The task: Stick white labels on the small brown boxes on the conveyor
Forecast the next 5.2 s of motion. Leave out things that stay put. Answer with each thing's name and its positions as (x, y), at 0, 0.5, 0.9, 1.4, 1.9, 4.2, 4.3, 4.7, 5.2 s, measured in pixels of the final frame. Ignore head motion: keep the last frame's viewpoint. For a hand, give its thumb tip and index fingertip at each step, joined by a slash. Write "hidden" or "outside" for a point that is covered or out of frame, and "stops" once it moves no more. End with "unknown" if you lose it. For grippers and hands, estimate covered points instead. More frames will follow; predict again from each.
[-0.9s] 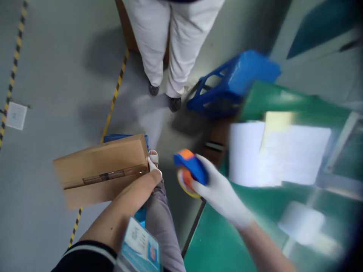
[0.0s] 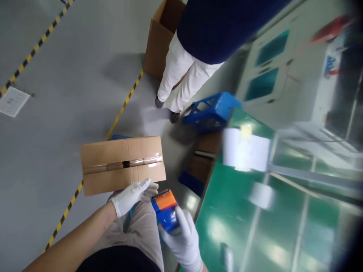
taped brown cardboard box: (123, 165) (123, 165) (123, 165) (125, 164) (125, 164) (114, 154) (114, 154) (118, 153) (119, 154)
blue and orange tape dispenser: (166, 210) (170, 189) (170, 183) (169, 160) (168, 157) (79, 194) (73, 193) (79, 177) (81, 171)
left hand: (149, 180)/(157, 187) (170, 170)/(169, 177) (169, 165)/(168, 174) (163, 128)/(162, 129) (162, 130)/(160, 130) (77, 174)/(80, 179) (77, 174)/(77, 177) (86, 136)/(85, 138) (89, 135)/(90, 136)
right hand: (166, 221)/(175, 206) (171, 199)/(175, 184) (170, 194)/(174, 180) (166, 166)/(171, 156) (164, 163)/(169, 153) (77, 204)/(90, 187) (72, 201)/(83, 185) (70, 187)/(81, 175) (74, 179)/(85, 168)

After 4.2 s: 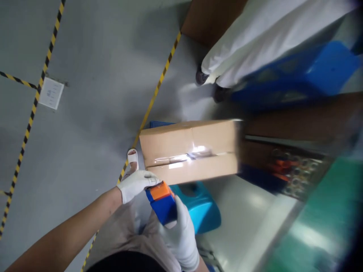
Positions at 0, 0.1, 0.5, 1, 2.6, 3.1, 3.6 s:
taped brown cardboard box: (190, 153) (190, 153) (185, 150) (185, 150) (192, 154) (193, 164) (200, 162)
blue and orange tape dispenser: (162, 202) (154, 200) (145, 178) (145, 171) hidden hidden hidden
left hand: (163, 182)/(161, 185) (154, 179)/(153, 181) (143, 130)/(140, 132) (143, 128)/(142, 129) (154, 143)/(150, 139) unknown
right hand: (162, 214)/(177, 196) (154, 209)/(165, 192) (140, 189)/(148, 176) (140, 179)/(149, 167) unknown

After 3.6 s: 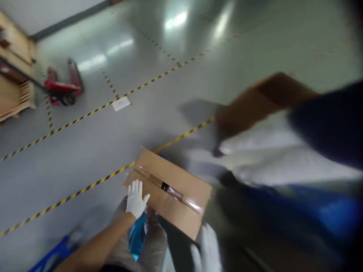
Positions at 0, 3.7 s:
left hand: (148, 192)/(142, 180) (136, 160)/(134, 163)
right hand: (190, 237)/(205, 222) (153, 203)/(154, 190)

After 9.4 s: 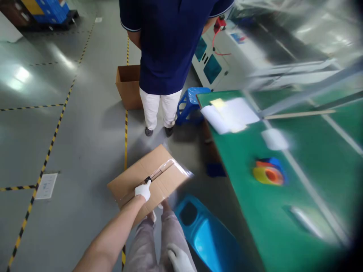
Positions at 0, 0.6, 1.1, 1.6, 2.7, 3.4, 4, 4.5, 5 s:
taped brown cardboard box: (149, 181) (153, 188) (174, 170) (183, 161) (184, 167) (184, 167) (185, 167) (182, 165) (170, 166)

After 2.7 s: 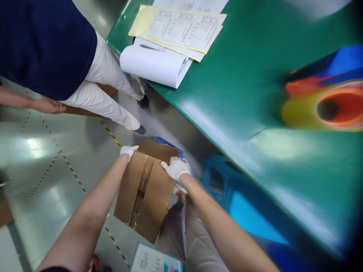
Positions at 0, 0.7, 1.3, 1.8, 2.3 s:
taped brown cardboard box: (143, 189) (145, 185) (143, 190) (131, 197) (124, 201)
right hand: (167, 165)/(171, 162) (145, 157)/(151, 156) (159, 162)/(166, 163) (168, 163)/(174, 166) (163, 163)/(170, 164)

